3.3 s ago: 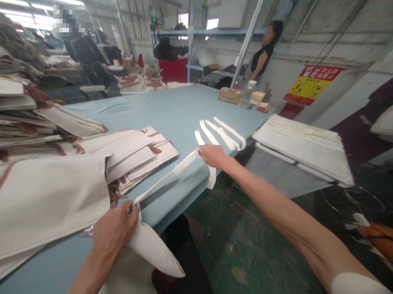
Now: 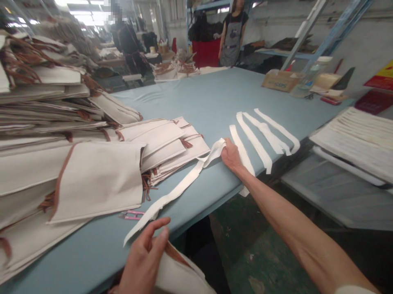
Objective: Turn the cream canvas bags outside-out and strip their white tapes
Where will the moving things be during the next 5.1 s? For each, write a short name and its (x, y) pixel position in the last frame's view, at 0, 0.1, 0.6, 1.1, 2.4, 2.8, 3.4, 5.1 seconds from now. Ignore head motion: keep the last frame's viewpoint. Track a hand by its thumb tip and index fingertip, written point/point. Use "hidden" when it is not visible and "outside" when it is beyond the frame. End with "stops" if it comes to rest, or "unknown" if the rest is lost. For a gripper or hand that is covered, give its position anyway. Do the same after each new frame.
long white tape: (175, 193) (174, 194) (171, 199) (188, 178) (190, 177) (189, 180) (189, 180) (161, 208)
left hand: (163, 225)/(165, 223) (173, 219)/(169, 211) unknown

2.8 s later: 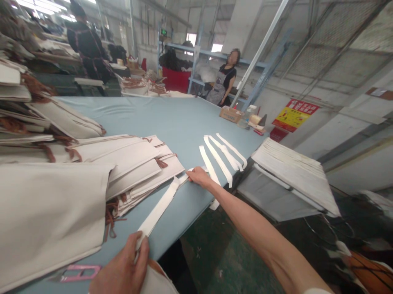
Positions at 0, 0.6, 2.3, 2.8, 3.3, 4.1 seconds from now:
long white tape: (163, 203) (164, 204) (138, 245) stops
right hand: (185, 174)/(188, 172) (190, 159)/(192, 159) outside outside outside unknown

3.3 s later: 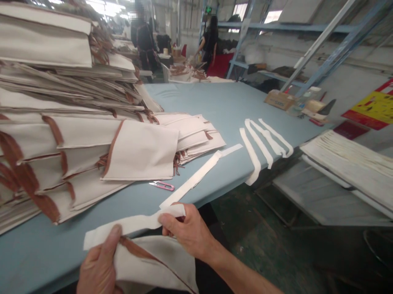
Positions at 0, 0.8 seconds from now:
short white tape: (135, 224) (142, 216)
right hand: (159, 218)/(165, 235) (114, 232)/(136, 229)

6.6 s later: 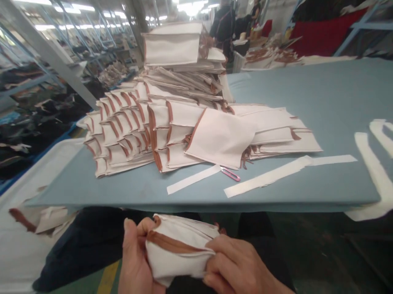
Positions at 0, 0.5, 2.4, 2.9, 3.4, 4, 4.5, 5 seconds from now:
cream canvas bag with brown trim: (181, 249) (183, 245) (192, 247) (202, 257) (203, 250) (196, 238) (192, 237) (189, 237)
short white tape: (207, 248) (203, 276) (211, 280) (243, 263) (251, 250) (226, 247) (199, 244) (196, 241)
left hand: (135, 213)/(152, 239) (169, 232)/(165, 254) (183, 254)/(181, 268) unknown
right hand: (205, 267)/(212, 280) (208, 266)/(216, 278) (192, 270)/(199, 283) (242, 248)/(247, 274) (249, 238)/(252, 260) (228, 243)/(233, 260) (202, 242)/(206, 254) (199, 238)/(200, 250)

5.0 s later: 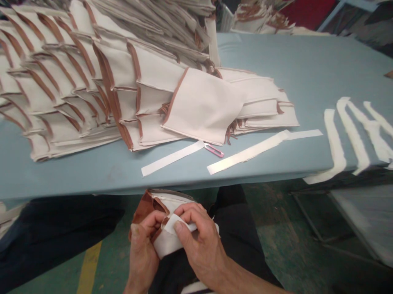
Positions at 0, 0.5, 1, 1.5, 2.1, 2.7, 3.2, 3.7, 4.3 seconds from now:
cream canvas bag with brown trim: (167, 222) (168, 221) (168, 220) (167, 221) (166, 225) (165, 225) (167, 222) (168, 223) (181, 247)
short white tape: (174, 225) (174, 223) (175, 223) (179, 223) (183, 224) (183, 223) (185, 223) (182, 231) (176, 244)
left hand: (136, 221)/(167, 230) (156, 215)/(165, 231) (167, 217)/(167, 231) (173, 221)/(170, 233) (177, 226)/(181, 228) (173, 228)/(179, 229) (174, 226)/(180, 225) (177, 228)/(186, 234) (160, 229)/(172, 221)
right hand: (178, 221)/(180, 233) (177, 220)/(179, 232) (177, 220)/(179, 233) (178, 223)/(181, 234) (181, 222)/(184, 232) (175, 225)/(181, 224) (184, 219)/(185, 224) (176, 209)/(175, 220) (191, 177)/(181, 193)

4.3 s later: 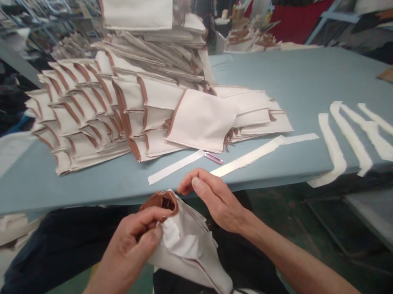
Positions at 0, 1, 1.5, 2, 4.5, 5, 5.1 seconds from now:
cream canvas bag with brown trim: (184, 243) (177, 244) (176, 240) (182, 240) outside (137, 266) (143, 260)
short white tape: (179, 241) (184, 255) (184, 251) (180, 251) hidden hidden hidden
left hand: (165, 226)/(176, 222) (171, 226)/(173, 237) (157, 225)/(167, 223) unknown
right hand: (189, 179)/(182, 194) (173, 228)/(197, 231) (173, 234)/(188, 229) (161, 235)/(184, 234) (150, 262)/(156, 251) (144, 235)/(158, 232) (153, 236)/(163, 231)

